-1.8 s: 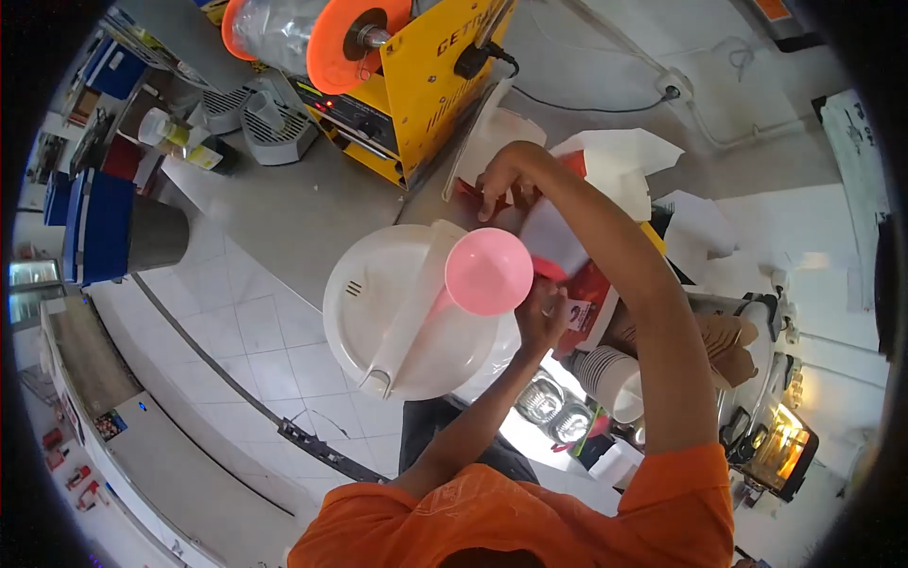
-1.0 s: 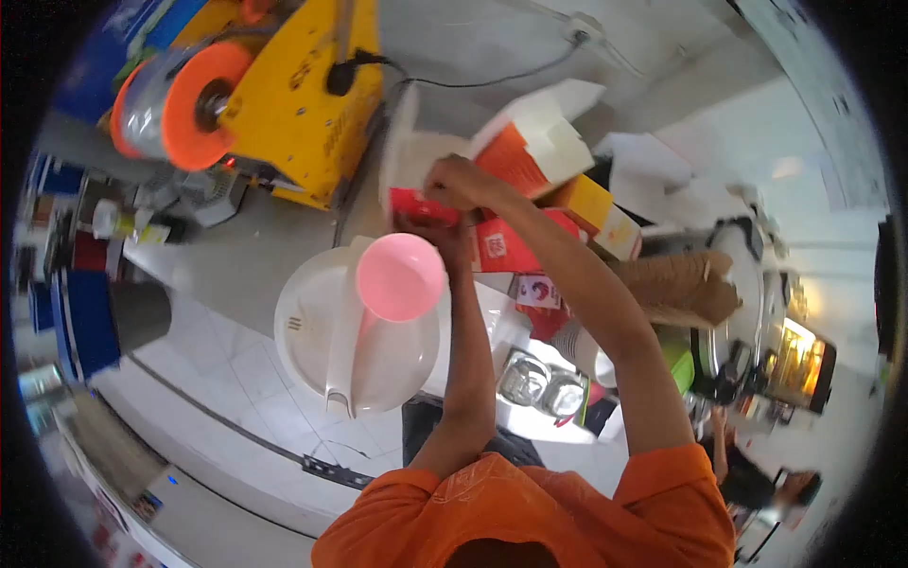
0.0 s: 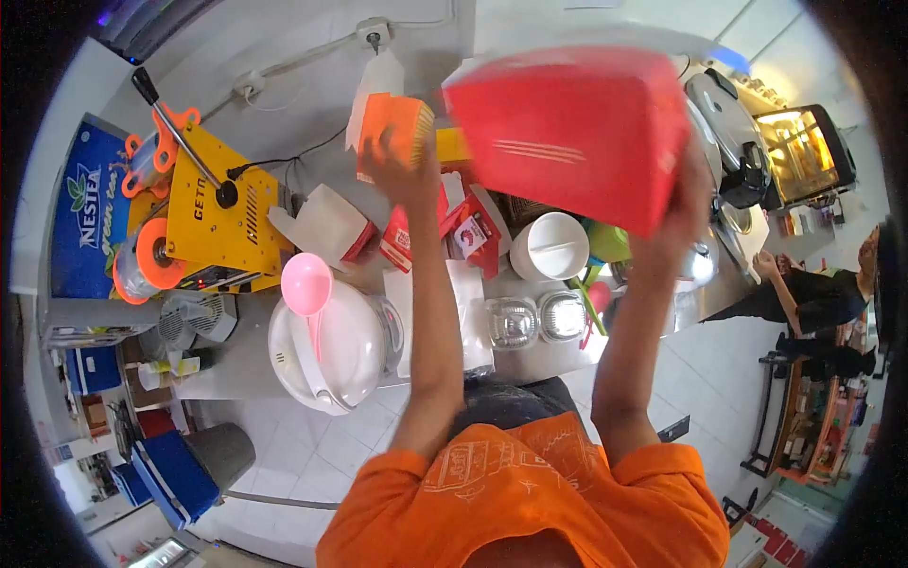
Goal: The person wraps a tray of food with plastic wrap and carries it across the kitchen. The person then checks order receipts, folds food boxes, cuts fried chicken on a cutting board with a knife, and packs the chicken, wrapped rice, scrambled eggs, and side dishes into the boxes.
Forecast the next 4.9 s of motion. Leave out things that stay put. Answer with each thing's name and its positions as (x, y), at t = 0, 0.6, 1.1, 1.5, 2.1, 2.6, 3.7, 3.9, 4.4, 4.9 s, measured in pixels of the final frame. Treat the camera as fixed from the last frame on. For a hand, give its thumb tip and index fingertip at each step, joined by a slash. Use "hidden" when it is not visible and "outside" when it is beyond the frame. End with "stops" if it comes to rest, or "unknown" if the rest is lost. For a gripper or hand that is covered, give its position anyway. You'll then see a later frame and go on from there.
red takeaway box: (567, 131) (738, 352) (701, 357) (724, 419) (760, 365) (780, 266) (780, 221) stops
stack of orange takeaway boxes: (393, 132) (382, 128) (377, 118) stops
blue and white takeaway box: (650, 308) (650, 308) (650, 308) (650, 308) (743, 314) (773, 266) (806, 254) (803, 255) (809, 251) (791, 250)
blue and white takeaway box: (635, 313) (635, 313) (635, 313) (637, 312) (733, 322) (767, 280) (802, 259) (799, 259) (784, 261) (771, 259)
left hand: (431, 135)/(385, 128) (388, 150)/(374, 144) (624, 330)/(626, 308) (631, 346)/(636, 323) (734, 339)/(732, 334) (771, 287)/(770, 275) (807, 274)/(811, 247) (806, 275)/(811, 250) (787, 279)/(789, 257) (781, 272)/(776, 262)
right hand: (674, 154)/(670, 118) (743, 357)/(743, 350) (709, 356)/(714, 353) (730, 421)/(730, 419) (770, 363)/(769, 362) (785, 273)/(784, 269) (810, 260)/(803, 262) (805, 259)/(798, 261) (814, 255)/(812, 257) (793, 254)/(792, 249)

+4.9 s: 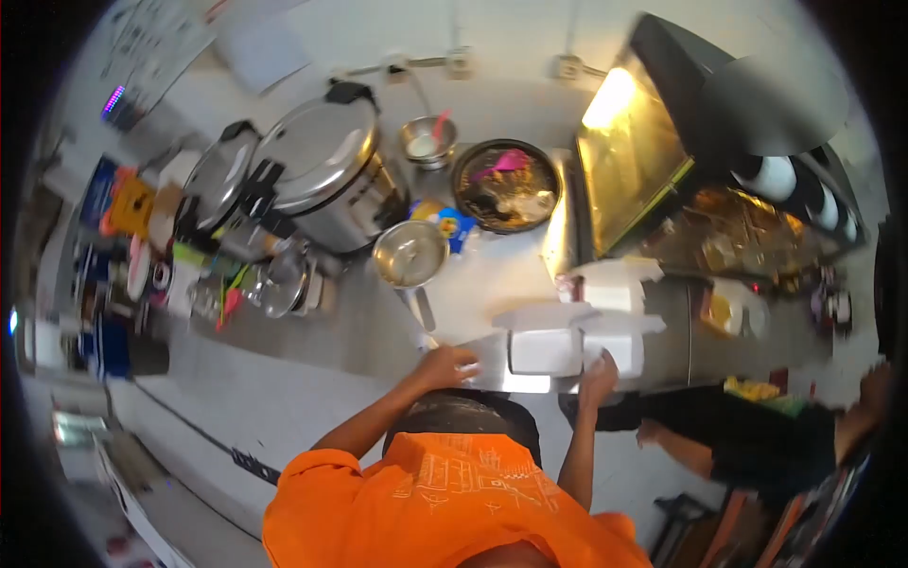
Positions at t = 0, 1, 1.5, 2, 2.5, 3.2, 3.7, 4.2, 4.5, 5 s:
steel rice cooker lid: (312, 149) (334, 103) (311, 79) (317, 81) (312, 121) (311, 151) (310, 151) (301, 151) (297, 110) (313, 109)
wrapped rice ball: hidden (290, 152) (319, 155) (298, 188) (306, 218) (598, 356) (597, 347) stops
wrapped rice ball: hidden (305, 175) (305, 175) (308, 193) (290, 188) (601, 344) (602, 312) hidden hidden hidden
left hand: (473, 368)/(475, 348) (232, 91)/(232, 79) (209, 73)/(211, 59) (216, 62)/(222, 56) (212, 91)/(217, 81) (246, 175)/(227, 173) (244, 174)/(247, 169) (231, 161)/(222, 141) (225, 84)/(210, 66) (233, 80)/(230, 58)
right hand: (600, 357)/(604, 348) (308, 167)/(307, 162) (303, 150)/(325, 148) (297, 199)/(293, 183) (295, 221)/(297, 186) (599, 346)/(604, 338) (599, 307)/(612, 296) (431, 251)/(436, 254) (299, 189)/(304, 186) (304, 211)/(309, 202)

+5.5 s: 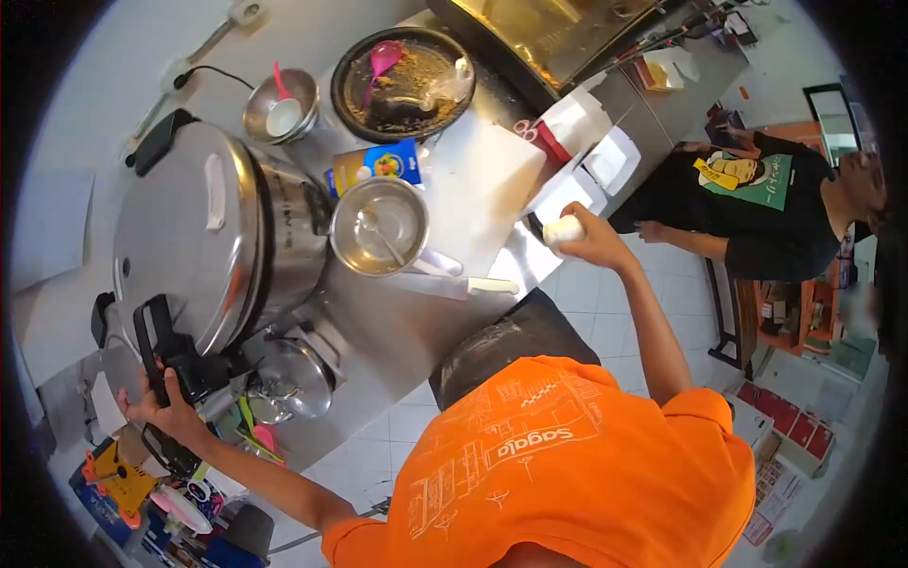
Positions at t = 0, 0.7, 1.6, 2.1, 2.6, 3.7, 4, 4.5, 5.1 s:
steel rice cooker lid: (184, 239) (204, 221) stops
wrapped rice ball: (563, 230) (546, 216) stops
sliding glass warmer door: hidden hidden hidden (662, 20) (662, 20) (674, 16) (681, 19) (652, 22) (652, 22)
left hand: (164, 365)/(132, 370) (538, 242)/(536, 237) (572, 162)/(573, 164) (637, 194)/(635, 198) (674, 166)/(670, 168) (659, 120)/(656, 120) (658, 111)/(655, 111) (647, 111)/(641, 112) (636, 113)/(633, 113)
right hand: (555, 244)/(556, 213) (522, 93)/(513, 79) (553, 155)/(555, 149) (650, 136)/(612, 125) (670, 110)/(650, 104) (713, 8)/(711, 8) (712, 16)/(703, 12) outside (668, 0)/outside

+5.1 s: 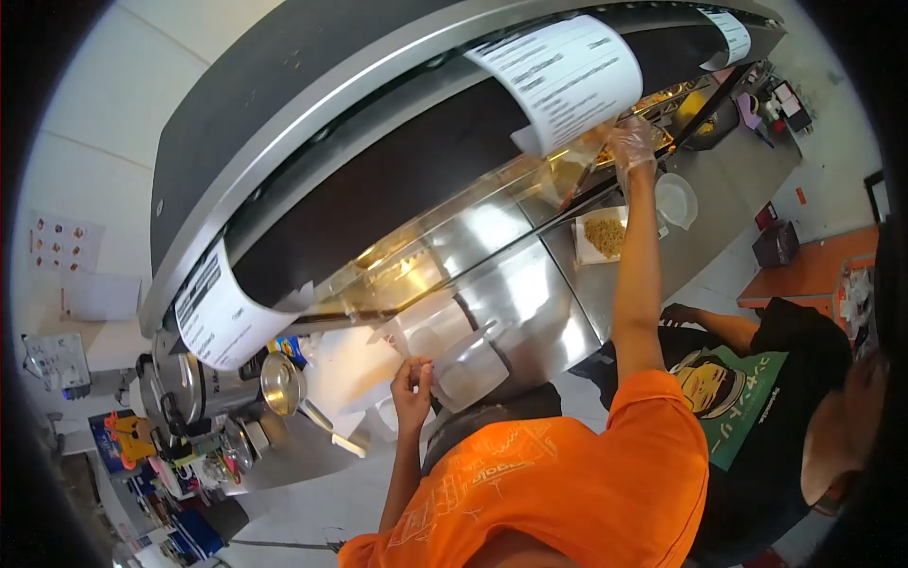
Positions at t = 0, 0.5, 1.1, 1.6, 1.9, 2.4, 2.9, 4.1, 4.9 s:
red takeaway box: (431, 328) (431, 328) (435, 326) (494, 302) (552, 308) (580, 307) (629, 277) (620, 276) (620, 276)
blue and white takeaway box: (470, 372) (470, 372) (470, 372) (470, 372) (470, 372) (470, 372) (470, 372) (484, 347) (507, 290)
blue and white takeaway box: (393, 412) (393, 412) (393, 412) (393, 412) (393, 412) (393, 412) (393, 412) (402, 404) (473, 359)
fried chicken piece: (624, 138) (507, 278) (635, 270) stops
sliding glass warmer door: (518, 199) (518, 199) (518, 199) (518, 199) (518, 199) (518, 199) (518, 199) (518, 199) (528, 181)
left hand: (428, 362)/(429, 359) (394, 386)/(397, 384) (353, 429)/(358, 426) (344, 421)/(348, 419) (382, 400)/(386, 400) (455, 375)/(458, 376) (467, 392)/(468, 394) (376, 411)/(377, 403) (445, 371)/(441, 363)
right hand: (594, 123)/(603, 114) (484, 300)/(484, 281) (446, 310)/(457, 295) (532, 298)/(536, 281) (586, 292)/(595, 286) (614, 284)/(621, 278) (606, 298)/(611, 295) (522, 316)/(526, 313) (551, 207)/(581, 175)

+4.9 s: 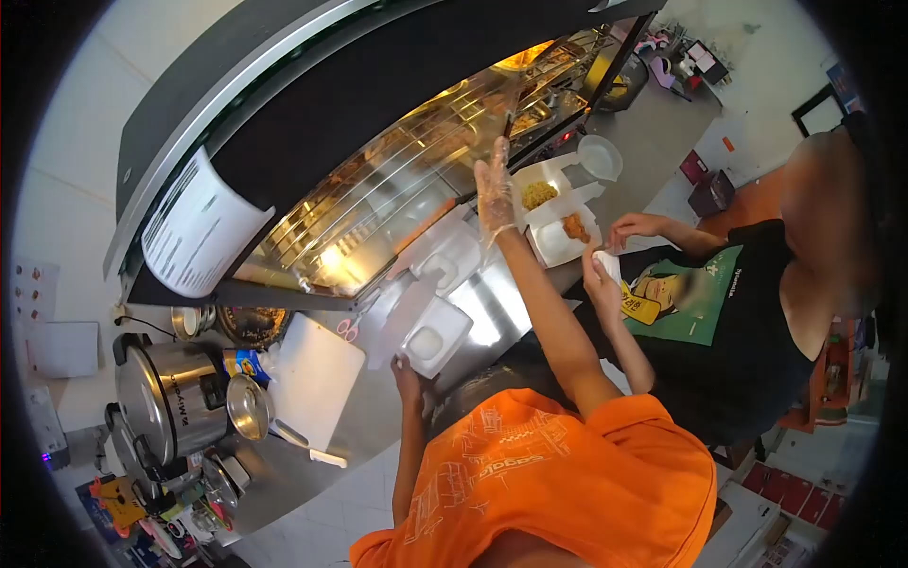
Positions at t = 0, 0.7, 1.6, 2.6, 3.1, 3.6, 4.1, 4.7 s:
blue and white takeaway box: (431, 335) (403, 342) (405, 319) stops
sliding glass warmer door: (454, 149) (533, 126) (551, 111) (508, 135) stops
sliding glass warmer door: (340, 234) (340, 234) (340, 234) (367, 222) (482, 150) (532, 103) stops
left hand: (407, 354)/(401, 349) (387, 369)/(370, 363) (379, 339)/(368, 331) (369, 402)/(368, 394) (374, 441)/(373, 434) (425, 448)/(428, 445) (471, 444)/(471, 441) (484, 450)/(482, 447)
right hand: (478, 163)/(500, 134) (574, 88)/(589, 82) (597, 105)/(604, 101) (323, 285)/(329, 278) (418, 197)/(431, 183) (497, 140)/(515, 140) (352, 45)/(353, 18) (404, 96)/(394, 72)

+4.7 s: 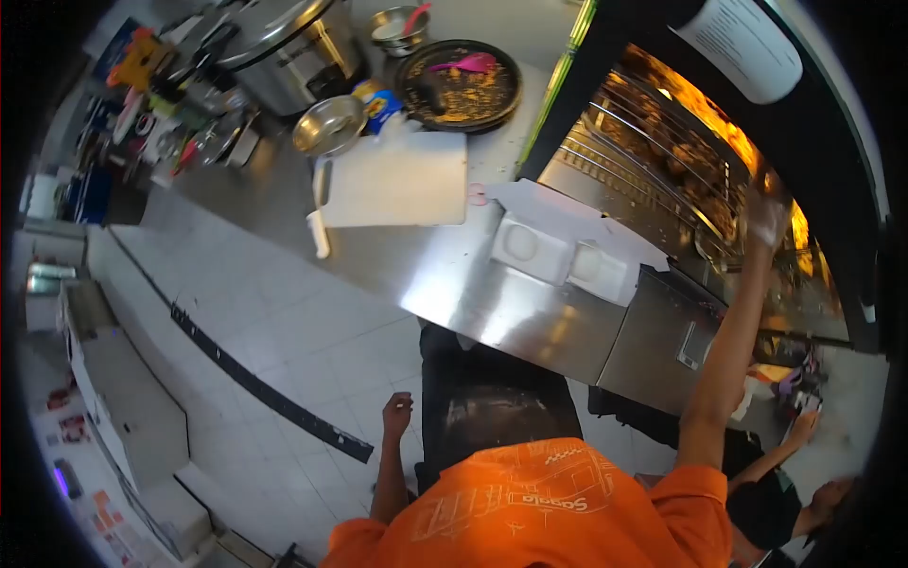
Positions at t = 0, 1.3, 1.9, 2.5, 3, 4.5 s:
fried chicken piece: (768, 182) (383, 181) (399, 185) (371, 166) (402, 188) (402, 188)
white-handled knife: (316, 213) (316, 213) (316, 213) (316, 213) (316, 213) (406, 193)
left hand: (407, 395)/(409, 391) (285, 306)/(290, 305) (283, 313)/(288, 313) (305, 323)/(308, 321) (310, 352)/(314, 350) (400, 138)/(401, 124)
right hand: (756, 166)/(769, 149) (378, 180)/(383, 162) (391, 182)/(402, 163) (367, 157)/(377, 149) (316, 211)/(326, 199) (413, 208)/(416, 191)

